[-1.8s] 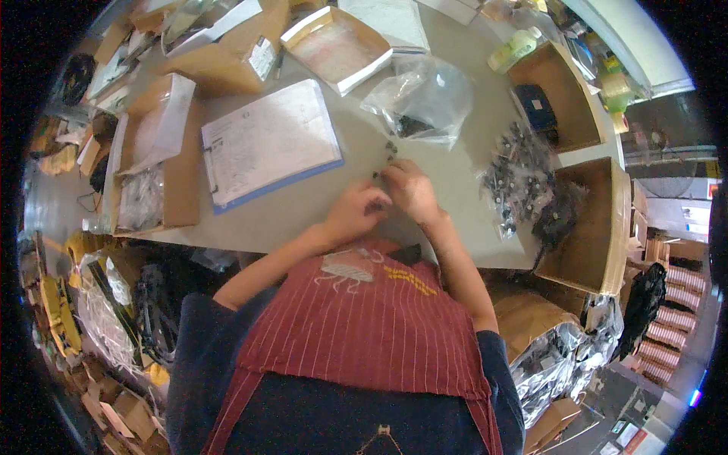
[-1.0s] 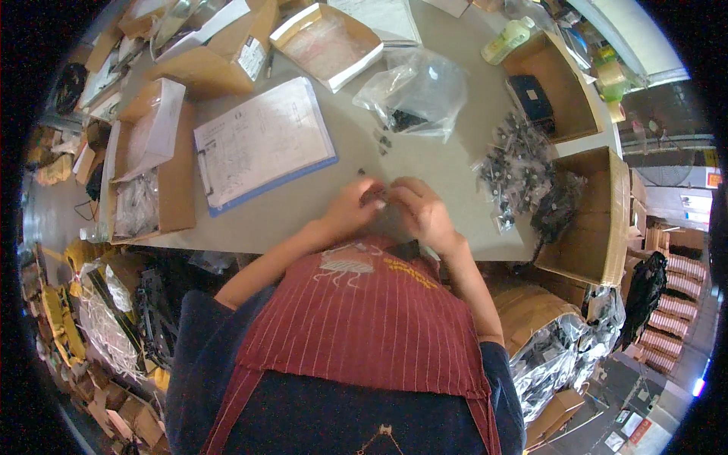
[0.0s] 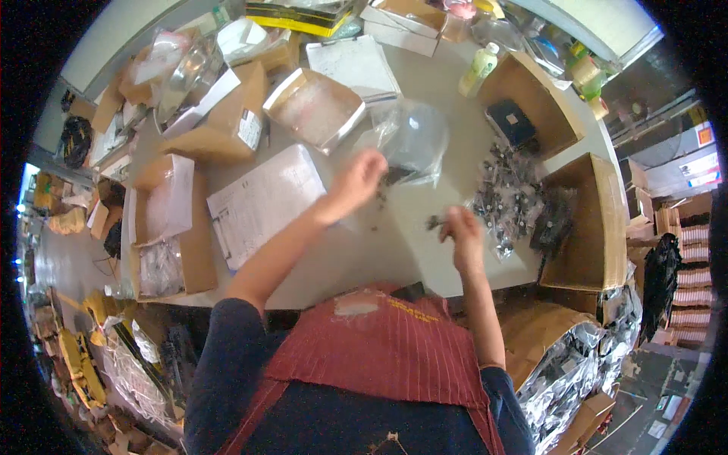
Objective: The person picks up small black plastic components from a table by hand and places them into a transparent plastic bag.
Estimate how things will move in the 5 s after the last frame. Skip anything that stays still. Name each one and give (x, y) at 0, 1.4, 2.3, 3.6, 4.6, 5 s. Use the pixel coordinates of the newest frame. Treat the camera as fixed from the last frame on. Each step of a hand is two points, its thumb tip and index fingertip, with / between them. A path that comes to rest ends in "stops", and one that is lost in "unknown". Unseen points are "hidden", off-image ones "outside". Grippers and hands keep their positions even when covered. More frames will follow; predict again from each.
small clear plastic bag: hidden (345, 248) (355, 245) (375, 249) (374, 249) (368, 248)
left hand: (379, 167)/(377, 161) (345, 242)/(346, 233) (357, 243)/(350, 247) (383, 258)/(380, 248) (382, 255)/(380, 247) (377, 256)/(373, 246)
right hand: (449, 215)/(444, 222) (384, 194)/(385, 173) (425, 225)/(419, 205) (410, 218)/(407, 206) (398, 217)/(398, 204) (402, 214)/(400, 208)

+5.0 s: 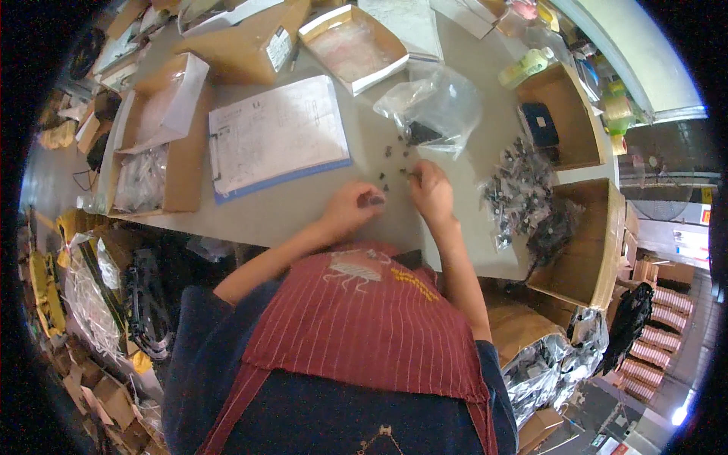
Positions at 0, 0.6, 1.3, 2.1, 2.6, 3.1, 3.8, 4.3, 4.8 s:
small clear plastic bag: (373, 201) (373, 201) (368, 203) (374, 196) (401, 188) hidden hidden hidden hidden
small clear plastic bag: hidden hidden hidden hidden hidden hidden (409, 142) (382, 179) (412, 184)
left hand: (380, 211)/(378, 201) (380, 212)/(378, 198) (373, 212)/(373, 197) (370, 194)/(368, 191) (392, 169)/(393, 164) (348, 67)/(344, 62) (391, 132)/(402, 137) (389, 165)/(399, 164) (379, 89)/(380, 66)
right hand: (416, 177)/(416, 169) (396, 185)/(397, 172) (391, 209)/(386, 197) (386, 200)/(386, 192) (408, 194)/(409, 190) (430, 199)/(430, 193) (415, 158)/(421, 146) (403, 178)/(399, 165) (418, 180)/(416, 174)

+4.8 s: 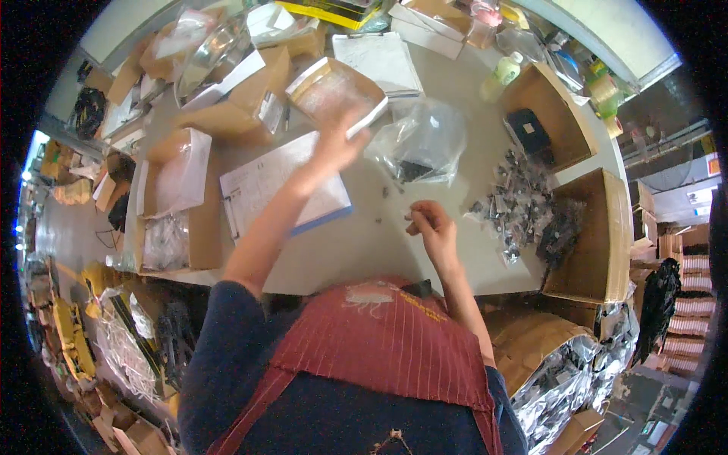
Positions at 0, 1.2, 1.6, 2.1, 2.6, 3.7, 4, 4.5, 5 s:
small clear plastic bag: (409, 218) (378, 245) (381, 236) (385, 233) (385, 235) (367, 237) (371, 236) stops
left hand: (363, 136)/(359, 114) (381, 238)/(379, 236) (381, 236)/(375, 235) (391, 238)/(380, 233) (389, 243)/(391, 234) (371, 246)/(372, 233) stops
right hand: (414, 214)/(412, 209) (412, 209)/(409, 188) (423, 232)/(413, 211) (416, 208)/(409, 195) (418, 218)/(410, 203) (389, 200)/(384, 193) (385, 231)/(382, 224) (411, 198)/(406, 193) (407, 222)/(401, 214)

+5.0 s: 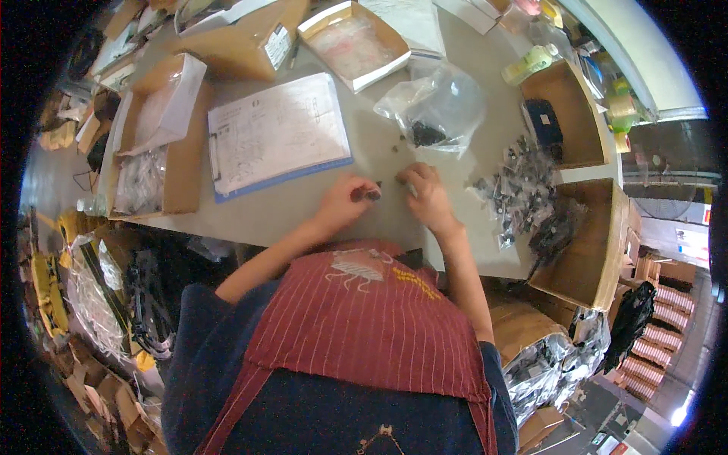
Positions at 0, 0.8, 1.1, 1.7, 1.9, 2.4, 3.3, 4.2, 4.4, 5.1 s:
small clear plastic bag: (370, 195) (364, 194) (376, 195) (382, 199) (394, 200) (485, 198) hidden hidden hidden hidden
small clear plastic bag: hidden hidden hidden hidden hidden hidden (380, 78) (388, 102) (386, 100) (389, 108)
heap of small black components: (427, 134) (427, 134) (427, 134) (427, 134) (427, 134) (427, 134) (427, 134) (418, 115) (417, 119) (426, 133)
left hand: (369, 204)/(374, 194) (369, 199)/(374, 188) (370, 195)/(370, 189) (380, 193)/(381, 191) (390, 186)/(389, 184) (395, 59)/(395, 49) (379, 79)/(387, 76) (396, 97)/(401, 96) (395, 96)/(399, 94) (394, 91)/(397, 96)
right hand: (409, 187)/(405, 178) (387, 199)/(381, 191) (385, 198)/(387, 192) (390, 202)/(390, 194) (402, 202)/(403, 199) (498, 200)/(493, 196) (467, 108)/(470, 121) (435, 128)/(429, 121) (434, 133)/(432, 127) (445, 126)/(443, 112)

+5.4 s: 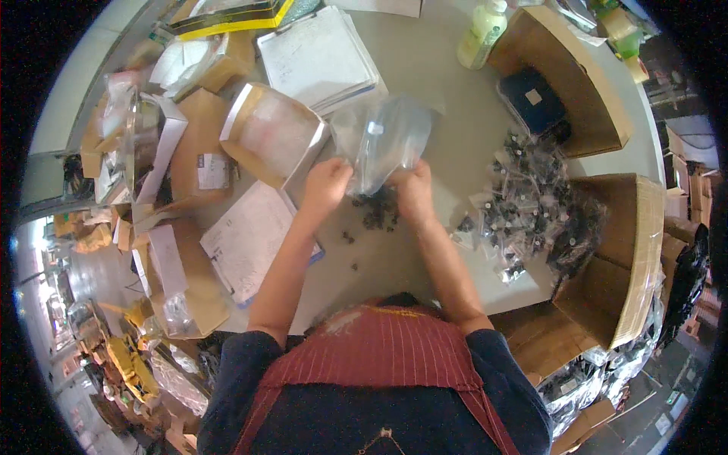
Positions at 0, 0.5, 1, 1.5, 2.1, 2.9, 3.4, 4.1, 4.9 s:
large clear plastic bag: (381, 141) (382, 137) (392, 121) (388, 130) stops
small clear plastic bag: hidden hidden hidden hidden (346, 186) (349, 230) (361, 270) (370, 287) (362, 280)
heap of small black components: (377, 206) (383, 197) (386, 197) (386, 197) (380, 205) (373, 222) stops
left hand: (349, 169)/(346, 171) (344, 140)/(351, 142) (360, 149)/(363, 154) (348, 143)/(354, 146) (346, 178)/(355, 174) (352, 244)/(355, 233) (352, 270)/(355, 258) (369, 281)/(361, 284) (374, 279)/(362, 268)
right hand: (390, 176)/(386, 157) (410, 159)/(401, 149) (411, 164)/(407, 158) (412, 164)/(405, 154) (405, 212)/(420, 176) (378, 251)/(389, 222) (375, 278)/(377, 270) (378, 298)/(374, 293) (391, 289)/(370, 279)

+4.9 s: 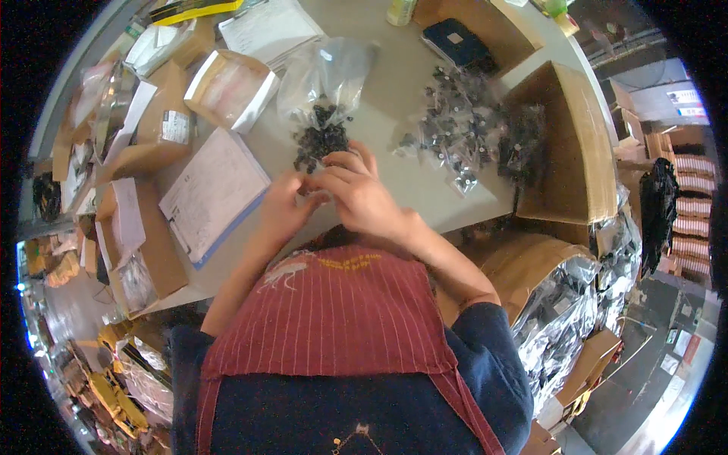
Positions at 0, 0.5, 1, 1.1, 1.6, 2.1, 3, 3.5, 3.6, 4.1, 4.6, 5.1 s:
small clear plastic bag: (312, 192) (304, 195) (336, 200) (339, 200) (345, 197) (356, 191) (347, 195) (333, 192) (335, 192) (328, 192) (319, 190) (309, 194)
left hand: (324, 197)/(312, 187) (315, 195)/(303, 185) (347, 205)/(331, 201) (351, 205)/(335, 201) (355, 198)/(337, 197) (373, 200)/(361, 189) (360, 202)/(345, 197) (351, 197)/(336, 196) (352, 196)/(337, 194) (344, 194)/(329, 198) (331, 189)/(321, 189) (328, 197)/(315, 191)
right hand: (340, 195)/(318, 179) (338, 210)/(313, 198) (363, 178)/(358, 159) (367, 181)/(357, 164) (385, 179)/(380, 168) (369, 186)/(360, 177) (364, 177)/(361, 167) (348, 185)/(344, 175) (344, 187)/(342, 176) (352, 181)/(355, 171) (337, 189)/(335, 176) (325, 186)/(318, 175)

